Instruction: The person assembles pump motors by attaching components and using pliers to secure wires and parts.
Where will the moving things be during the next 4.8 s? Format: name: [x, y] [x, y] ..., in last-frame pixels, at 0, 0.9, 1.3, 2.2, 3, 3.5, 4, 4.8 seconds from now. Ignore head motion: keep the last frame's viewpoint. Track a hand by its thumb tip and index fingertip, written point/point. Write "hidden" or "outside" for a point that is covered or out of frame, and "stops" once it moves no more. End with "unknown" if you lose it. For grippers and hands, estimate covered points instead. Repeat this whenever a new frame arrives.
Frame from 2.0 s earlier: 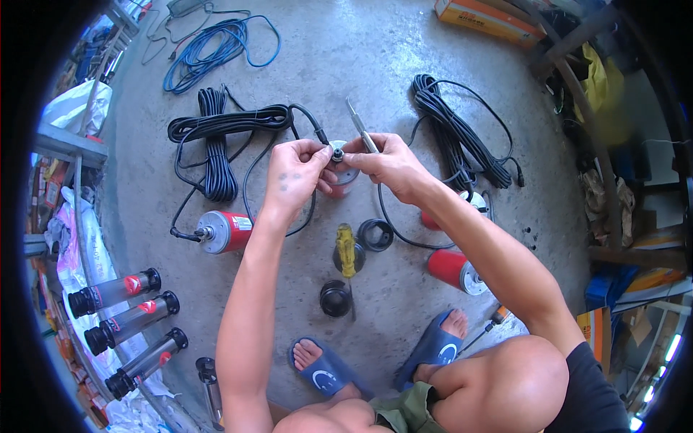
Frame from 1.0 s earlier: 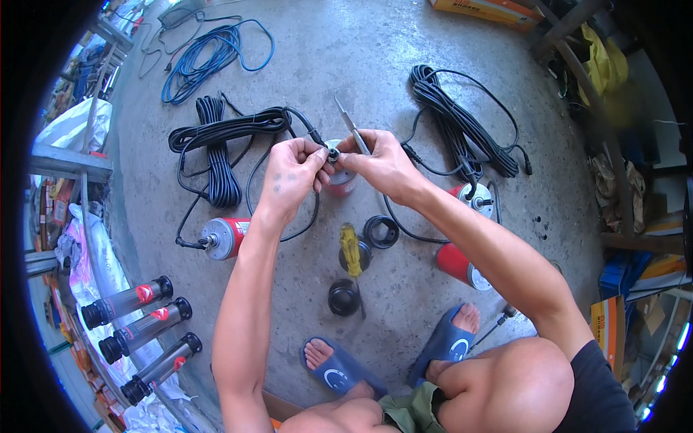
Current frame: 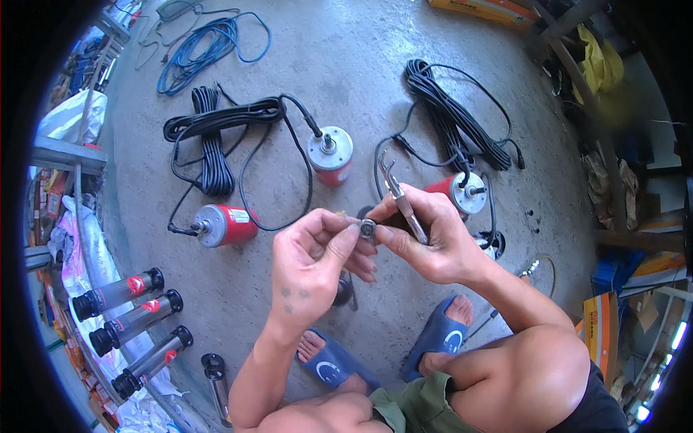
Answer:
metal bent-nose pliers: [401, 199] [417, 239] [421, 238] [416, 249] [420, 247] [424, 244] [430, 243] [432, 250]
small metal seal ring: [367, 229] [384, 271] [386, 273] [393, 283] [387, 275] stops
left hand: [353, 227]/[360, 228] [371, 271]/[374, 274] [374, 274]/[376, 279] [389, 289]/[384, 290] [368, 278]/[380, 272] [368, 277]/[378, 268] [372, 283]/[377, 268] [375, 281]/[378, 284]
right hand: [378, 235]/[377, 222] [398, 274]/[396, 264] [396, 276]/[396, 267] [404, 288]/[392, 275] [394, 292]/[387, 264] stops

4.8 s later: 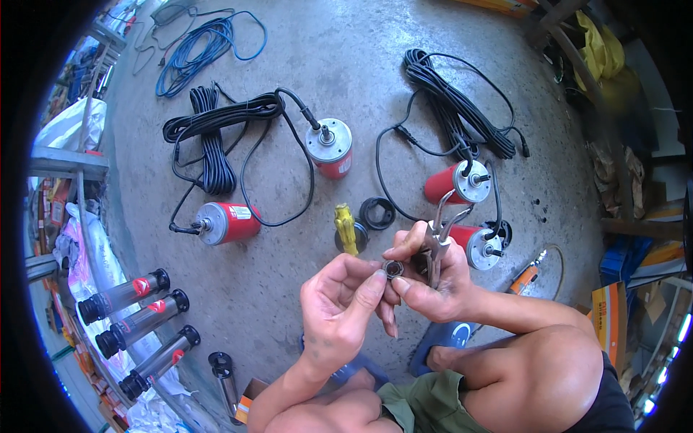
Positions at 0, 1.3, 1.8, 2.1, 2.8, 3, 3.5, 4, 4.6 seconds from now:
metal bent-nose pliers: [435, 240] [431, 241] [408, 249] [393, 265] [403, 247] [402, 243] [400, 237] [402, 236] [388, 245]
small metal seal ring: [393, 268] [393, 270] [365, 269] [363, 267] [370, 271] [369, 270] [366, 264] [363, 265] [359, 268]
left hand: [377, 274]/[380, 277] [377, 272]/[380, 276] [345, 263]/[367, 262] [348, 265]/[357, 260] [355, 265]/[356, 269] [354, 262]/[355, 261] [352, 255]/[358, 255] [345, 252]/[355, 254] [340, 254]/[356, 255]
right hand: [395, 285]/[390, 258] [391, 284]/[390, 259] [383, 286]/[392, 257] [391, 284]/[395, 267] [389, 281]/[390, 276] [386, 275]/[385, 271] [379, 272]/[379, 266] [378, 275]/[375, 269] [373, 286]/[383, 256]

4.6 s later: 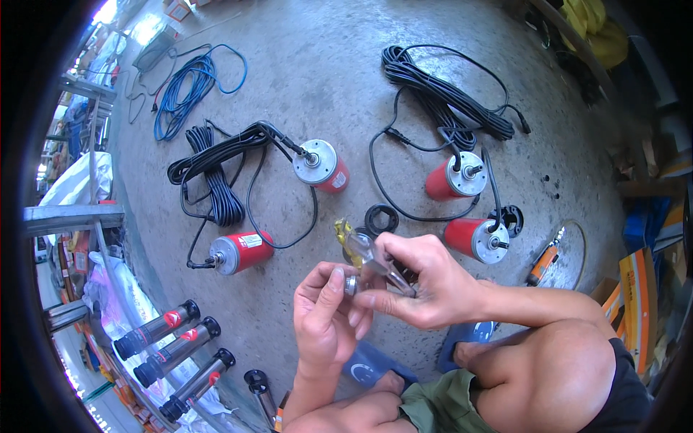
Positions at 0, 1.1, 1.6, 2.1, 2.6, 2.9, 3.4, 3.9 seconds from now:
metal bent-nose pliers: [376, 260] [438, 287] [450, 309] [444, 307] [438, 314] [435, 319] [434, 286] [437, 249]
small metal seal ring: [351, 285] [372, 296] [377, 307] [373, 300] [371, 304] [367, 301] [363, 288] [375, 276]
left hand: [331, 274]/[347, 273] [370, 301]/[349, 295] [377, 313]/[353, 308] [371, 300]/[350, 300] [365, 300]/[346, 303] [362, 300]/[346, 303] [356, 294]/[343, 296] [366, 296]/[350, 269]
right hand: [365, 300]/[372, 271] [377, 305]/[377, 282] [380, 313]/[382, 291] [381, 300]/[378, 286] [377, 301]/[374, 292] [370, 297]/[374, 290] [372, 298]/[366, 274] [380, 291]/[373, 256]

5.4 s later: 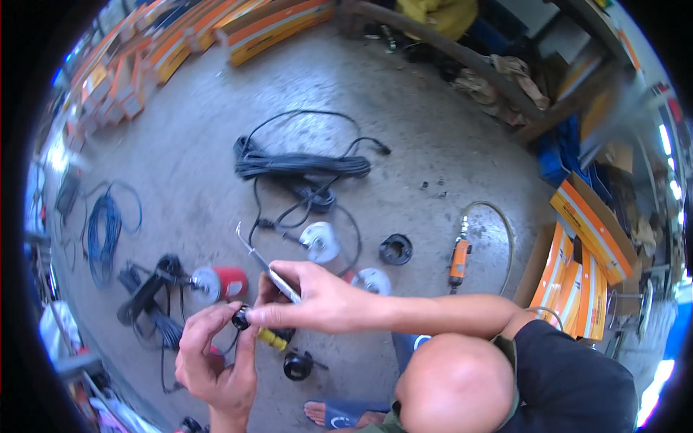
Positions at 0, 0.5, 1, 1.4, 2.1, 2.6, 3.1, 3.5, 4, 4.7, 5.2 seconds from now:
metal bent-nose pliers: [267, 270] [437, 170] [444, 163] [427, 109] [218, 363] [221, 369] [220, 375] [228, 373] [231, 365] [234, 364] [235, 359]
red pump motor with black cable: [214, 355] [214, 355] [214, 355] [214, 355] [226, 357] [240, 355] [239, 360] stops
left hand: [254, 327]/[229, 313] [373, 234]/[382, 186] [226, 348]/[207, 342] [215, 385]/[188, 395] [234, 357]/[213, 363] [245, 355]/[218, 364] [250, 359]/[216, 368] [247, 360]/[216, 368] stops
right hand: [256, 312]/[265, 303] [424, 183]/[427, 181] [440, 172]/[445, 171] [421, 131]/[410, 121] [227, 359]/[220, 349] [227, 362]/[226, 357] [225, 366]/[223, 362] [237, 370]/[225, 364] [248, 362]/[223, 361] [249, 358]/[223, 361] [250, 356]/[228, 356]

